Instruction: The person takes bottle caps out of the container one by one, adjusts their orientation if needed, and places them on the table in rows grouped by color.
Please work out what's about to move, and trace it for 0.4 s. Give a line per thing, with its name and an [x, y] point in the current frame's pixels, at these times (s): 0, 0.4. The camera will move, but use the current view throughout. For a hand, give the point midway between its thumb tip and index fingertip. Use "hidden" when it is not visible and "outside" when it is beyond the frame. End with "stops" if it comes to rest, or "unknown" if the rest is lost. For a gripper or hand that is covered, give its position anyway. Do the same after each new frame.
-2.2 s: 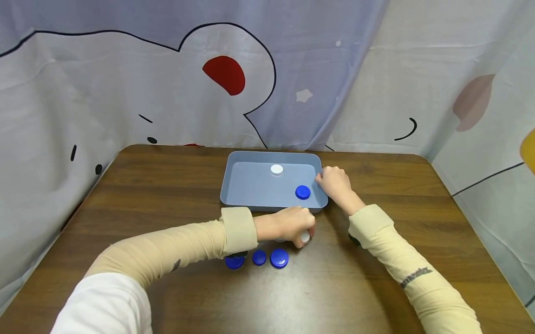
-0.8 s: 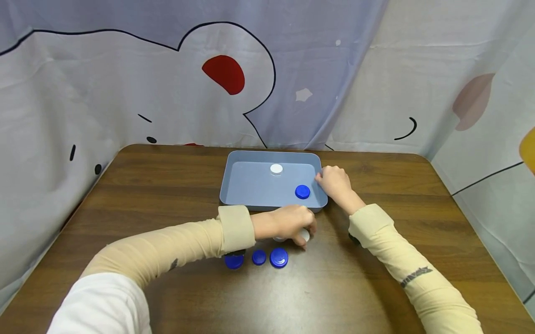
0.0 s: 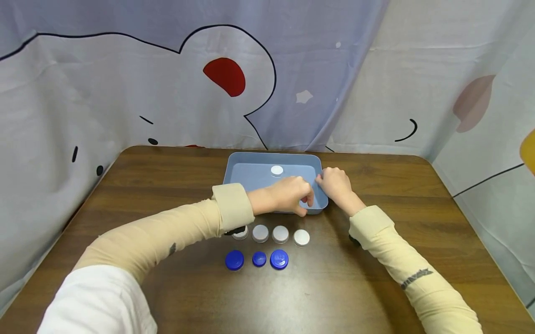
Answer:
left hand: [303, 208] [302, 191]

